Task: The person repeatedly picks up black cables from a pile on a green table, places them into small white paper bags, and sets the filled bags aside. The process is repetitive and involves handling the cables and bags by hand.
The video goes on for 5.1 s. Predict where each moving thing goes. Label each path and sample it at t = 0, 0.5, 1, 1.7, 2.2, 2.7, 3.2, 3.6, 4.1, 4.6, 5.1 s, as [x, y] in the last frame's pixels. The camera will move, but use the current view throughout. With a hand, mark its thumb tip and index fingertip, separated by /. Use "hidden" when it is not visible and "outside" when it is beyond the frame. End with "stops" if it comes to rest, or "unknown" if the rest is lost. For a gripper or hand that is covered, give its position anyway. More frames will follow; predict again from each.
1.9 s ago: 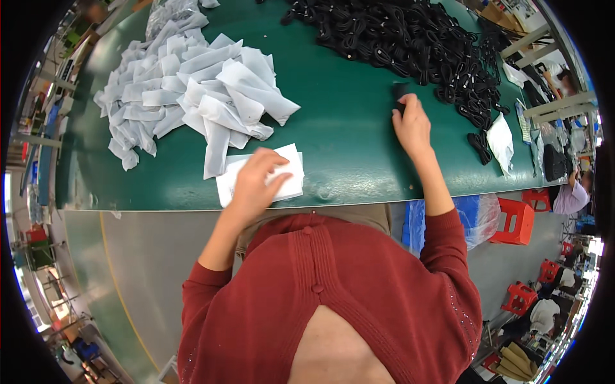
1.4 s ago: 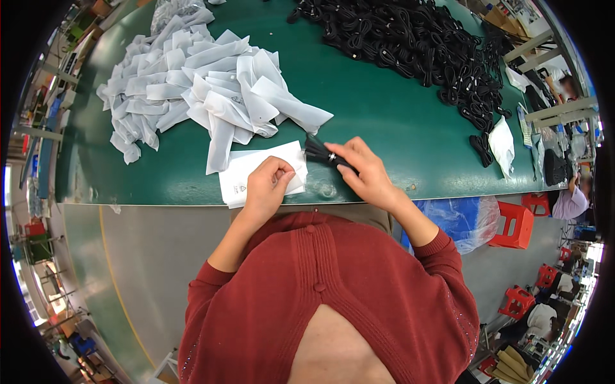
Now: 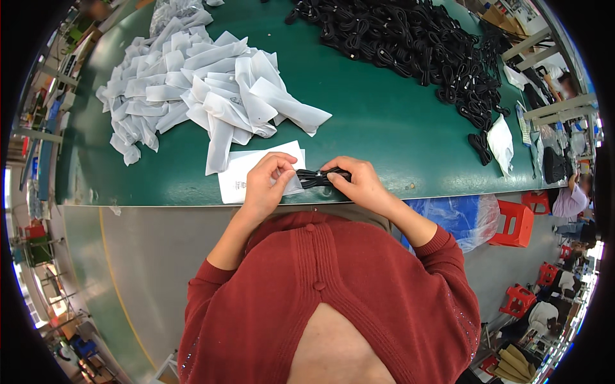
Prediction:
coiled black cable: [322, 177] [323, 174] [327, 169] [333, 161] [322, 179] [318, 178] [328, 154] [293, 158] [304, 149] [334, 155] [330, 171]
right hand: [331, 175]/[325, 168] [333, 175]/[327, 168] [334, 172]/[335, 157] [343, 172]/[342, 156] [327, 190]/[319, 173] [331, 188]/[323, 170] [330, 167]/[333, 150] [297, 178]/[299, 154] [307, 161]/[312, 146] [337, 165]/[339, 148] [342, 184]/[338, 165]

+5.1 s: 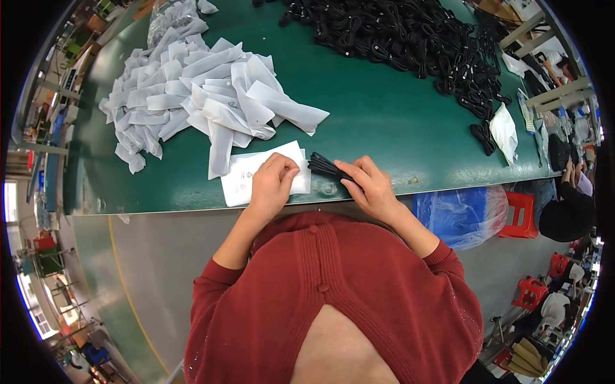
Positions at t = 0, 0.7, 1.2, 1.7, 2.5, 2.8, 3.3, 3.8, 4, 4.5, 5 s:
coiled black cable: [331, 169] [326, 179] [321, 173] [290, 137] hidden hidden hidden hidden hidden hidden hidden
small white bag: [266, 175] [267, 174] [279, 171] [287, 148] [296, 98] [219, 70] hidden hidden hidden hidden hidden
pile of filled white bags: [197, 94] [197, 94] [197, 94] [197, 94] [197, 94] [197, 94] [177, 87] [170, 81] [169, 82] [170, 88] [170, 88]
pile of black cables: [408, 35] [408, 35] [408, 35] [408, 35] [408, 35] [408, 35] [385, 17] [381, 19] [388, 24] [400, 50] [400, 50]
left hand: [295, 173]/[294, 169] [295, 172]/[291, 169] [302, 171]/[298, 168] [275, 123]/[278, 130] [286, 107]/[282, 83] [238, 71]/[207, 56] [272, 106]/[266, 92] [242, 81]/[239, 62] [245, 89]/[238, 58] [274, 193]/[271, 152] [292, 169]/[289, 157]
right hand: [344, 181]/[339, 163] [342, 186]/[332, 174] [333, 151]/[332, 156] [301, 150]/[299, 125] [295, 89]/[302, 85] [313, 46]/[316, 35] [349, 11]/outside [340, 37]/[350, 23] [340, 52]/[345, 39] [292, 175]/[281, 141] [321, 111]/[331, 90]

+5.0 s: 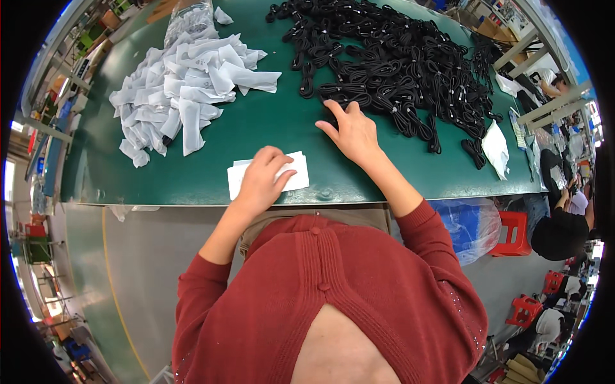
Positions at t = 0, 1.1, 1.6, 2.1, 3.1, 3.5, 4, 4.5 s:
coiled black cable: [339, 117] [329, 174] [325, 182] [323, 189] hidden hidden hidden hidden
small white bag: [269, 176] [269, 178] [273, 175] [280, 173] [229, 103] stops
coiled black cable: hidden [348, 121] [348, 121] [348, 121] [355, 133] [325, 173] [323, 189] hidden
small white bag: hidden hidden hidden hidden [268, 178] [268, 178] [275, 174] [282, 138]
left hand: [290, 174]/[288, 162] [290, 168]/[287, 167] [294, 175]/[293, 174] [294, 175]/[292, 172] [298, 178]/[296, 169] [291, 173]/[289, 172] [300, 180]/[299, 178] [261, 125]/[263, 125]
right hand: [321, 122]/[331, 104] [346, 186]/[350, 177] [348, 178]/[345, 182] [339, 184]/[336, 188] [356, 141]/[361, 131] [331, 179]/[331, 167] [324, 181]/[320, 183] [316, 151]/[324, 128]

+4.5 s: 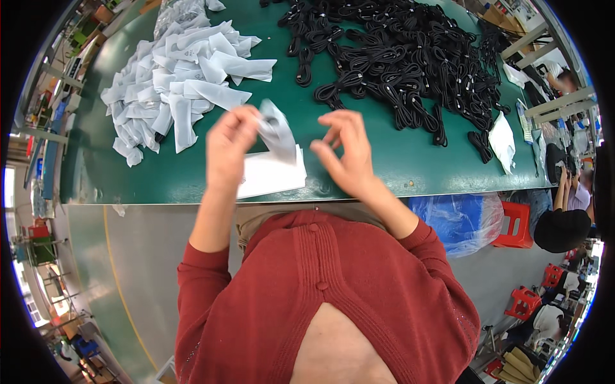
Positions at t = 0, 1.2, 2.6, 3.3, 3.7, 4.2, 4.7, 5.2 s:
small white bag: [277, 132] [228, 103] [228, 103] [228, 103] [228, 103] hidden hidden hidden
coiled black cable: [337, 105] [323, 178] hidden hidden hidden hidden hidden hidden
small white bag: [270, 173] [266, 173] [216, 126] stops
coiled black cable: [339, 85] [339, 85] [327, 106] [320, 171] [324, 177] hidden hidden hidden
small white bag: hidden hidden [268, 171] [265, 173] [275, 167] [230, 87] stops
coiled black cable: hidden hidden hidden hidden hidden [408, 111] [338, 141] [319, 166]
left hand: [254, 120]/[256, 119] [294, 174]/[292, 172] [274, 154]/[271, 143] [290, 168]/[288, 168] [296, 170]/[296, 170] [192, 88]/[185, 78] [301, 172]/[298, 167] [292, 170]/[289, 167]
right hand: [314, 145]/[323, 120] [331, 180]/[325, 171] [340, 117]/[334, 100] [333, 181]/[322, 165] [319, 178]/[312, 163] [392, 117]/[401, 99] [341, 154]/[344, 127] [329, 177]/[319, 158]

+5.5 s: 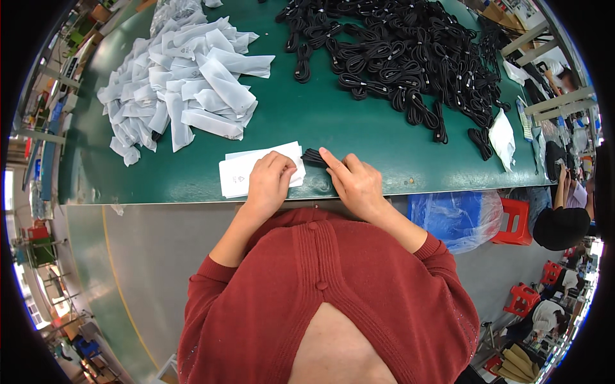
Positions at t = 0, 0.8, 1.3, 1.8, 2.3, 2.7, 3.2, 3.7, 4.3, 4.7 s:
coiled black cable: [321, 160] [320, 168] [299, 130] hidden hidden hidden hidden hidden hidden hidden
small white bag: [262, 170] [272, 156] [286, 149] [215, 105] [215, 105] [215, 105] [215, 105] [215, 105] [215, 105] hidden
coiled black cable: hidden [367, 87] [367, 87] [369, 91] [319, 163] [318, 167] [322, 165] [335, 154] [320, 171] [318, 178]
small white bag: hidden hidden hidden [264, 167] [262, 170] [262, 169] [262, 169] [262, 168] [268, 164] [281, 165]
left hand: [290, 169]/[288, 167] [296, 163]/[295, 161] [281, 130]/[280, 131] [277, 153]/[277, 142] [284, 166]/[282, 165] [287, 167]/[285, 165] [285, 164]/[283, 163] [285, 161]/[282, 160] [290, 163]/[288, 161] [295, 167]/[294, 164]
right hand: [333, 171]/[323, 150] [312, 161]/[322, 151] [310, 152]/[316, 125] [366, 100]/[370, 90] [334, 171]/[331, 155] [332, 175]/[321, 160] [328, 180]/[322, 162] [337, 162]/[338, 146] [331, 166]/[326, 163] [317, 167]/[318, 168]

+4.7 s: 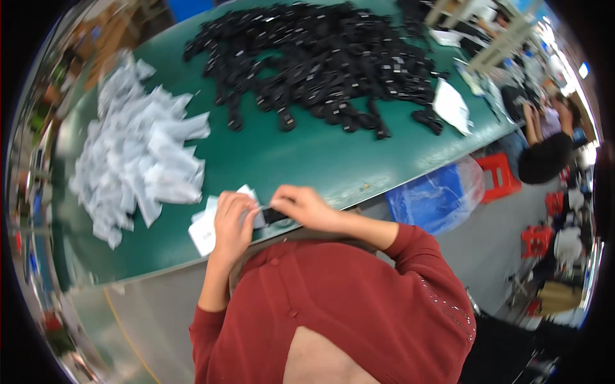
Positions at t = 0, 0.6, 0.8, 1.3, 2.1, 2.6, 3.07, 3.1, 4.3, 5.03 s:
coiled black cable: [275, 214] [269, 190] hidden hidden hidden hidden hidden hidden hidden hidden
small white bag: [240, 212] [245, 196] [242, 190] [219, 164] hidden hidden hidden hidden hidden hidden
coiled black cable: hidden hidden hidden hidden [329, 121] [341, 146] [274, 197] [272, 198] hidden hidden
small white bag: hidden hidden hidden [227, 218] [227, 218] [226, 220] [228, 220] [228, 220] [169, 164] [169, 164]
coiled black cable: hidden hidden hidden hidden hidden [318, 152] [318, 152] [318, 152] [322, 146] [275, 198]
left hand: [253, 210]/[251, 208] [242, 184]/[239, 185] [232, 174]/[233, 173] [182, 152]/[188, 143] [239, 215]/[234, 207] [243, 214]/[238, 209] [252, 207]/[248, 206] [252, 207]/[247, 207] [139, 174]/[137, 167] [249, 209]/[246, 208]
right hand: [273, 204]/[275, 204] [252, 198]/[265, 184] [249, 199]/[253, 181] [267, 153]/[271, 140] [325, 141]/[335, 115] [347, 152]/[342, 145] [279, 203]/[270, 185] [278, 204]/[268, 187] [307, 155]/[314, 134] [285, 203]/[277, 188]

